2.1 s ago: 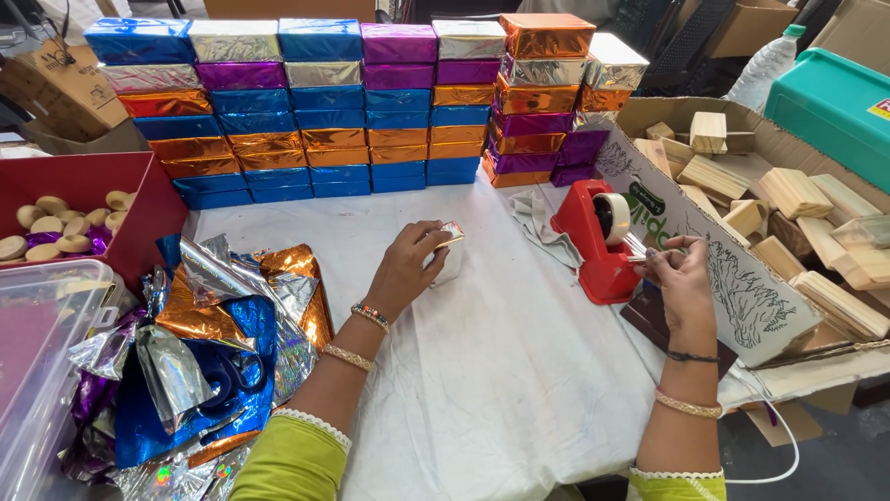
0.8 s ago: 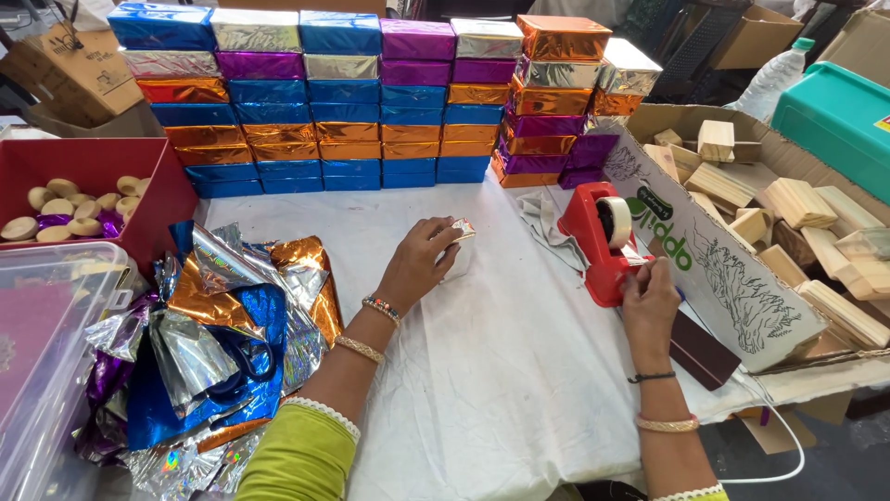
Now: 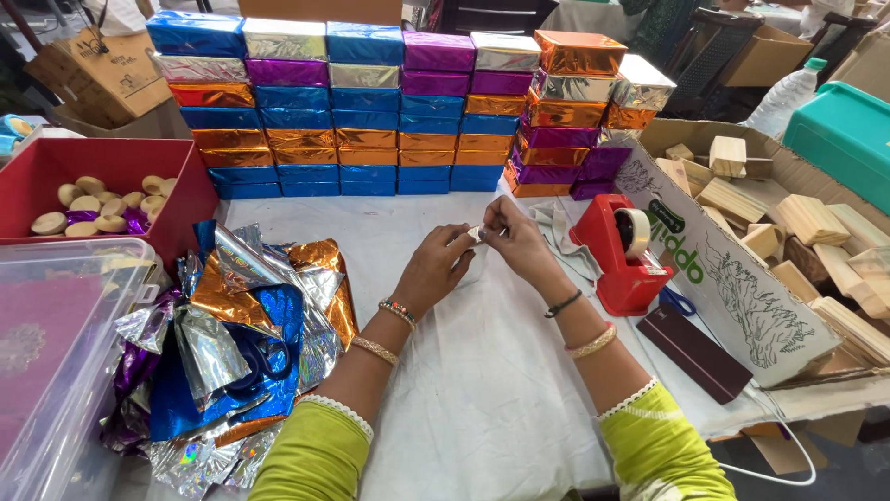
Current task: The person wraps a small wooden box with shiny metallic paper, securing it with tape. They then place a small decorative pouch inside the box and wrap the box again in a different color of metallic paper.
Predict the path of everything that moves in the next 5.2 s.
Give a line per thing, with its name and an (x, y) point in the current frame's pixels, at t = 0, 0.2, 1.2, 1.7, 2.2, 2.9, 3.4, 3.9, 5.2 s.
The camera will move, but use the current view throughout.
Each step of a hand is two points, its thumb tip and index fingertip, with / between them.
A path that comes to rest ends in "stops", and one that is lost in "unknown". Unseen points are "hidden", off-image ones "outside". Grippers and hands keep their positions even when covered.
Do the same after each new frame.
small box wrapped in silver foil: (473, 248) (470, 246) (470, 247) (473, 250) (464, 251) (444, 229) (452, 243) (447, 258) (429, 23)
left hand: (470, 253)/(474, 238) (470, 252)/(472, 237) (471, 254)/(473, 233) (470, 252)/(476, 235) (461, 250)/(454, 218) (423, 226)/(410, 220) (442, 249)/(416, 211) (436, 276)/(428, 242) (409, 50)/(390, 8)
right hand: (479, 231)/(489, 223) (473, 233)/(482, 229) (480, 241)/(482, 232) (487, 246)/(479, 233) (502, 228)/(496, 211) (464, 259)/(470, 218) (472, 255)/(471, 229) (473, 271)/(468, 235) (472, 275)/(470, 266)

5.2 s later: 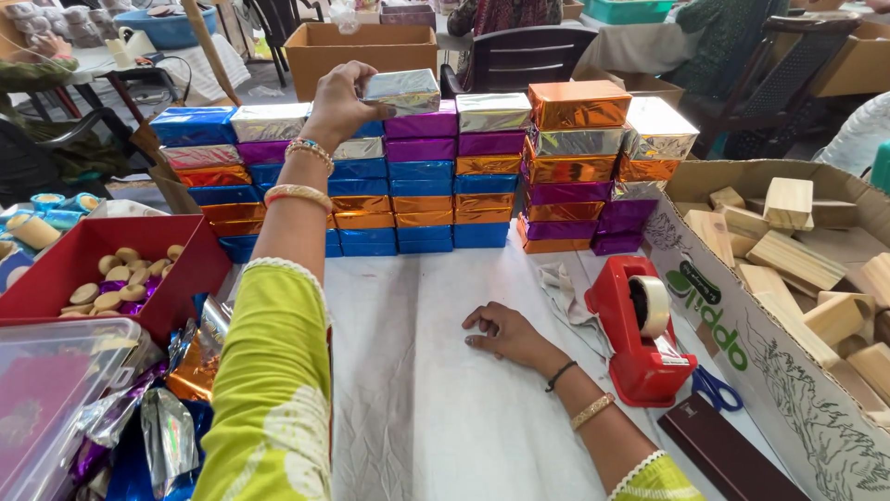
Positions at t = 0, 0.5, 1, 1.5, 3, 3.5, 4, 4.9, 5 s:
small box wrapped in silver foil: (402, 92) (421, 94) (427, 96) (431, 97) (423, 97) stops
left hand: (395, 115)/(375, 77) (411, 113)/(399, 75) (421, 130)/(405, 63) (425, 134)/(423, 71) (421, 136)/(425, 64) (468, 302)/(472, 286) (468, 410)/(473, 390) (472, 402)/(478, 381) (472, 403)/(478, 381)
right hand: (466, 344)/(467, 332) (467, 345)/(467, 331) (469, 347)/(467, 332) (471, 350)/(469, 333) (473, 354)/(470, 338) (472, 353)/(469, 337) (502, 323)/(502, 311) outside outside

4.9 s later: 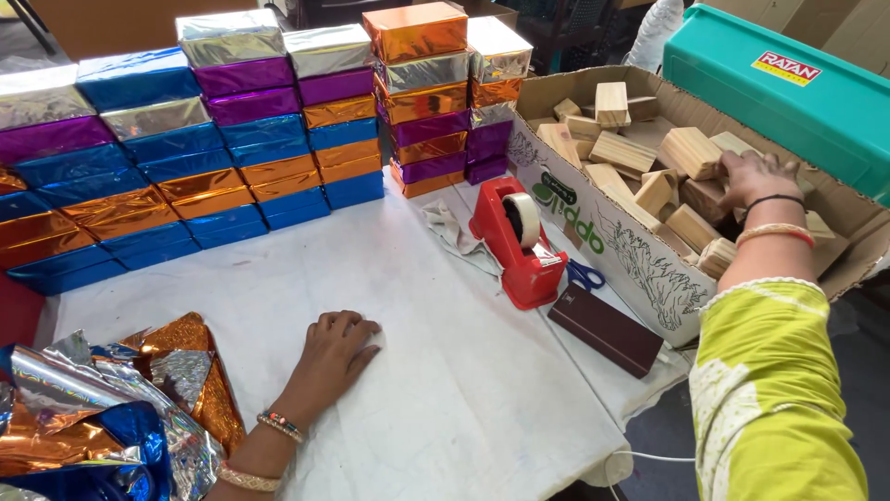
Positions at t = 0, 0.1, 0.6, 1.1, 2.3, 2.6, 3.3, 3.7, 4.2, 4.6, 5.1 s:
brown wooden box with hinged lid: (706, 202) (706, 202) (706, 202) (702, 197) (663, 118) (475, 155) (285, 308) (303, 274) (325, 319) (328, 320) (321, 327)
white wiping cloth: (451, 230) (451, 230) (451, 230) (451, 230) (451, 230) (451, 230) (436, 225) (264, 314) (372, 214) (348, 237) (317, 258)
left hand: (375, 351)/(377, 330) (375, 352)/(376, 330) (375, 351)/(375, 331) (371, 352)/(372, 333) (367, 347)/(368, 329) (372, 342)/(357, 295) (279, 295)/(318, 278) (293, 298)/(316, 277) (305, 301)/(351, 286) (313, 302)/(358, 296) (319, 314)/(342, 283)
right hand: (715, 214)/(725, 165) (717, 213)/(714, 169) (709, 224)/(728, 179) (717, 225)/(699, 166) (651, 131)/(710, 72) (513, 152)/(527, 86) (424, 240)/(429, 222) (284, 325)/(270, 314) (379, 201)/(381, 202) (363, 231)/(357, 234) (328, 253)/(331, 259)

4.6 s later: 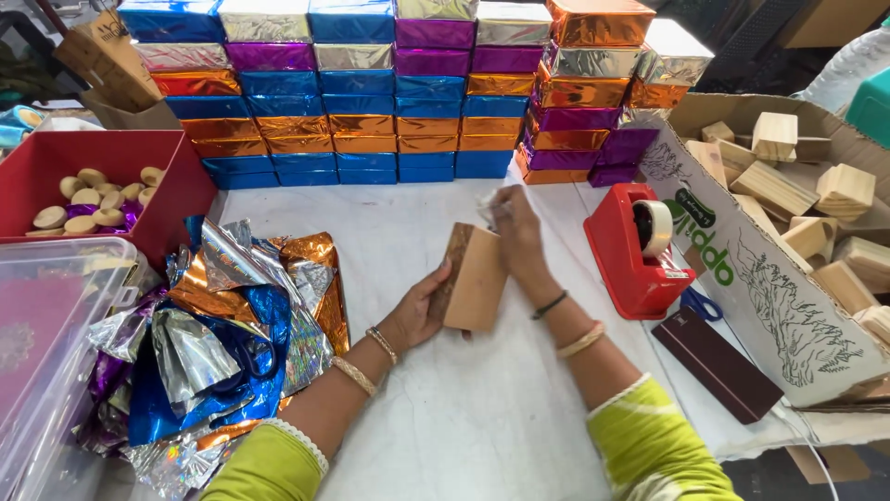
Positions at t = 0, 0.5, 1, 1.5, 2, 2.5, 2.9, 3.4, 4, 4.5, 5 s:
brown wooden box with hinged lid: (470, 278) (467, 282) (426, 238) (445, 236) (434, 237) (429, 234) (436, 251) (430, 223) (456, 255) (455, 263) (453, 265)
white wiping cloth: (492, 209) (468, 220) (434, 265) (426, 264) (431, 275) (423, 261) (473, 219) (464, 287) (496, 286) (497, 300) (495, 302)
left hand: (445, 261)/(481, 268) (450, 273)/(469, 252) (407, 251)/(447, 253) (425, 257)/(450, 248) (412, 243)/(415, 214) (407, 241)/(413, 212) (411, 246)/(421, 235) (432, 246)/(404, 231) (451, 296)/(433, 229) (447, 303)/(432, 240) (444, 306)/(431, 244)
right hand: (504, 207)/(498, 208) (477, 218)/(473, 224) (426, 258)/(433, 256) (422, 276)/(430, 260) (417, 319)/(397, 313) (423, 295)/(416, 287) (470, 224)/(471, 218) (432, 260)/(477, 190) (473, 288)/(464, 212) (473, 299)/(462, 231) (471, 301)/(459, 232)

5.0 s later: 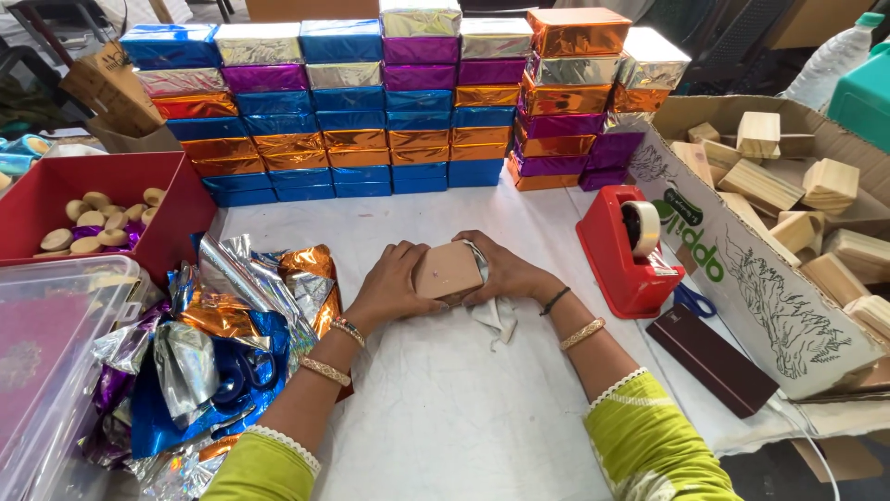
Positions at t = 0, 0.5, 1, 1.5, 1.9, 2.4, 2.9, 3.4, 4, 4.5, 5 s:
brown wooden box with hinged lid: (449, 271) (449, 262) (450, 254) (423, 257) (439, 263) (433, 269) (437, 269) (432, 269) (439, 278) (441, 287) (443, 289)
white wiping cloth: (491, 306) (486, 297) (490, 286) (481, 272) (480, 289) (473, 293) (468, 284) (472, 314) stops
left hand: (441, 312)/(427, 251) (447, 299)/(427, 237) (448, 277)/(436, 233) (418, 251)/(406, 223) (415, 275)/(417, 234) (429, 303)/(431, 230) (433, 303)/(428, 238) (405, 255)/(427, 223) (452, 282)/(447, 227) (448, 300)/(443, 250) (455, 301)/(456, 234)
right hand: (467, 307)/(454, 239) (462, 297)/(456, 225) (488, 254)/(467, 213) (467, 241)/(468, 230) (462, 280)/(449, 234) (449, 311)/(447, 246) (447, 304)/(445, 237) (449, 254)/(436, 253) (459, 257)/(443, 244) (456, 276)/(442, 236) (458, 278)/(442, 232)

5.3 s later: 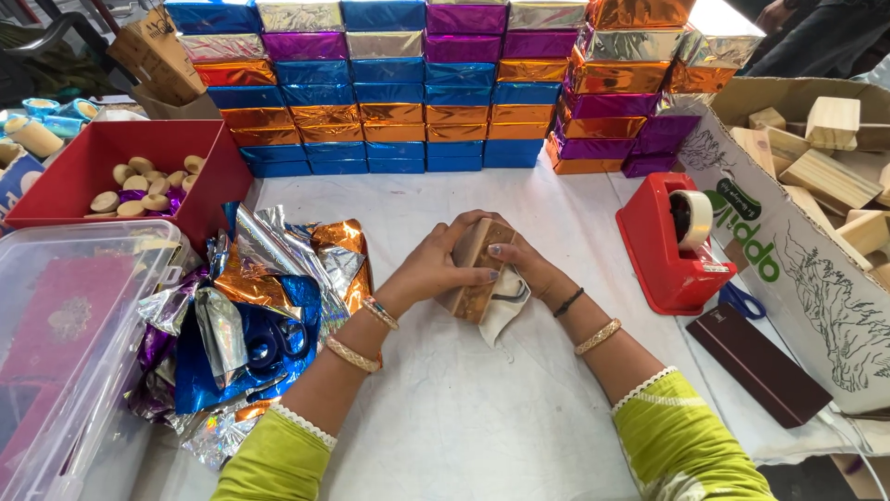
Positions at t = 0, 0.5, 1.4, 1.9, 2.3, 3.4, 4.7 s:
brown wooden box with hinged lid: (481, 269) (480, 282) (471, 264) (476, 256) (483, 245) (469, 259) (456, 247)
left hand: (493, 278)/(486, 213) (484, 285)/(487, 227) (465, 242)/(465, 222) (454, 215)/(460, 228) (476, 295)/(464, 213) (468, 282)/(458, 225) (419, 210)/(409, 224)
right hand: (491, 249)/(472, 219) (495, 257)/(468, 230) (489, 224)/(474, 226) (497, 258)/(470, 200) (516, 208)/(478, 222) (488, 282)/(481, 203) (498, 277)/(505, 235)

